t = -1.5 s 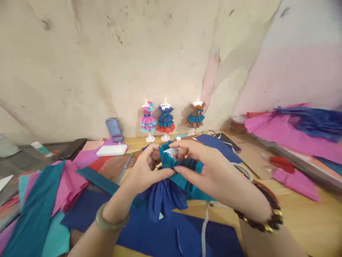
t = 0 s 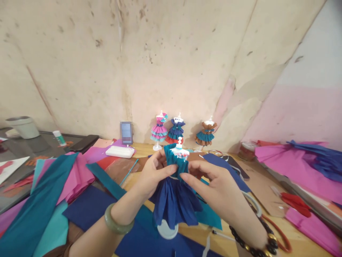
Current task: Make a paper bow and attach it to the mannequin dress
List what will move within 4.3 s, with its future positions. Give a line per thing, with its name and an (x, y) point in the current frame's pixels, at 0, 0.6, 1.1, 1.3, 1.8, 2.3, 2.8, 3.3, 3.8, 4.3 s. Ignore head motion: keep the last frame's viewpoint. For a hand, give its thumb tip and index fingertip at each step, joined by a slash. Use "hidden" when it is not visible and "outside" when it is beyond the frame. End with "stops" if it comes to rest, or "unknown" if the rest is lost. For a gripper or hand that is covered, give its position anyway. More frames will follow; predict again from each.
left hand: (179, 167)/(175, 154) (180, 169)/(176, 157) (181, 171)/(177, 156) (179, 169)/(176, 158) (181, 173)/(177, 154) (176, 161)/(175, 157) (173, 158)/(171, 153) (176, 160)/(173, 154) (176, 161)/(174, 154) (178, 162)/(176, 155)
right hand: (183, 174)/(183, 175) (186, 169)/(187, 165) (187, 170)/(185, 160) (187, 170)/(185, 159) (187, 167)/(185, 158) (186, 164)/(183, 153) (192, 162)/(188, 160) (182, 165)/(182, 166) (183, 164)/(185, 167) (183, 164)/(187, 168)

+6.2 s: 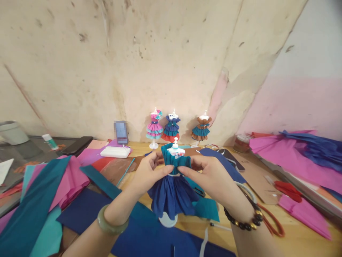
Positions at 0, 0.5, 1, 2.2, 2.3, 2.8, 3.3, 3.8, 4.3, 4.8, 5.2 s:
left hand: (174, 167)/(172, 156) (172, 167)/(170, 155) (172, 166)/(170, 155) (174, 164)/(171, 152) (173, 163)/(171, 153) (173, 161)/(171, 152) (174, 162)/(172, 152) (178, 167)/(171, 152) (173, 163)/(171, 155) (169, 158)/(169, 154) (168, 156)/(167, 152)
right hand: (180, 167)/(181, 172) (179, 170)/(179, 176) (178, 168)/(178, 174) (179, 167)/(185, 179) (179, 167)/(183, 179) (179, 170)/(179, 177) (177, 169)/(172, 162) (179, 169)/(176, 160) (179, 170)/(177, 159) (178, 163)/(178, 153) (177, 162)/(175, 156)

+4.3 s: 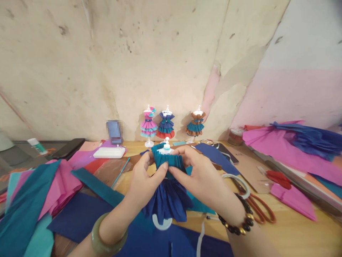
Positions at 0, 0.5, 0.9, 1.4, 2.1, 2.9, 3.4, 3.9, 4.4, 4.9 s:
left hand: (167, 161)/(165, 153) (162, 156)/(162, 152) (161, 154)/(161, 150) (162, 156)/(161, 151) (163, 157)/(163, 151) (166, 161)/(165, 149) (166, 160)/(164, 149) (170, 163)/(162, 149) (169, 162)/(163, 149) (167, 162)/(162, 150)
right hand: (173, 168)/(170, 156) (171, 161)/(170, 150) (170, 160)/(168, 153) (171, 162)/(168, 162) (173, 159)/(177, 166) (173, 162)/(175, 163) stops

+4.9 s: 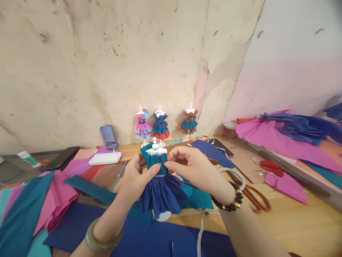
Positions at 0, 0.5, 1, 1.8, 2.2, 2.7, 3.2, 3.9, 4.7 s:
small white mannequin in teal paper bodice and navy skirt: (160, 183) (160, 181) (160, 183) (159, 183) (162, 187) (160, 181) (159, 180) (159, 183) (160, 191)
left hand: (160, 164)/(155, 152) (159, 167)/(154, 152) (157, 164)/(154, 150) (155, 162)/(153, 150) (155, 166)/(154, 152) (162, 171)/(154, 155) (163, 173)/(154, 158) (163, 173)/(156, 157) (157, 162)/(154, 151)
right hand: (167, 164)/(169, 165) (167, 162)/(169, 168) (166, 158)/(169, 163) (165, 161)/(167, 166) (163, 163)/(170, 164) (162, 167)/(163, 144) (163, 171)/(159, 152) (159, 178)/(157, 151) (158, 168)/(158, 159)

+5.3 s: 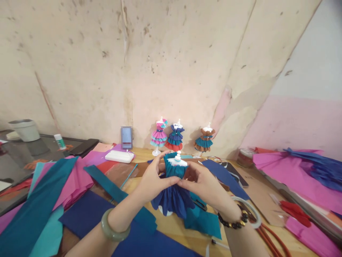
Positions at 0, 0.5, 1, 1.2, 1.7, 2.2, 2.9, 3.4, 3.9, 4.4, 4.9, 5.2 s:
small white mannequin in teal paper bodice and navy skirt: (173, 186) (176, 184) (177, 186) (178, 187) (180, 190) (175, 185) (172, 185) (170, 186) (171, 188) stops
left hand: (180, 178)/(171, 152) (176, 173)/(170, 165) (181, 178)/(173, 169) (185, 179)/(176, 170) (186, 183)/(178, 171) (177, 175)/(171, 165) (179, 175)/(174, 168) (170, 167)/(168, 157) (170, 163)/(169, 154) (170, 163)/(169, 154) (165, 162)/(165, 156) (166, 160)/(164, 157)
right hand: (178, 180)/(176, 171) (178, 180)/(182, 172) (178, 183)/(181, 156) (180, 172)/(191, 146) (180, 169)/(188, 147) (181, 187)/(173, 176) (177, 184)/(174, 182) (177, 184)/(177, 163) (172, 180)/(176, 155) (170, 177)/(167, 161) (172, 184)/(170, 158) (172, 179)/(172, 156)

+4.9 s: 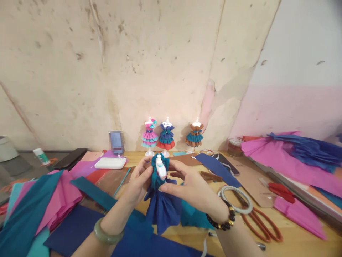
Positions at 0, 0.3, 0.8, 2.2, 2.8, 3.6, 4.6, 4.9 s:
small white mannequin in teal paper bodice and navy skirt: (162, 193) (162, 192) (159, 187) stops
left hand: (152, 165)/(154, 158) (154, 162)/(153, 159) (157, 166)/(151, 159) (158, 169)/(158, 170) (157, 168)/(159, 169) (159, 176)/(165, 177) (156, 173)/(160, 178) (155, 173)/(159, 178)
right hand: (160, 188)/(158, 161) (162, 182)/(160, 158) (159, 178)/(169, 149) (162, 172)/(161, 164) (163, 172)/(160, 164) (166, 174)/(160, 165) (161, 174)/(158, 163) (161, 175)/(156, 160)

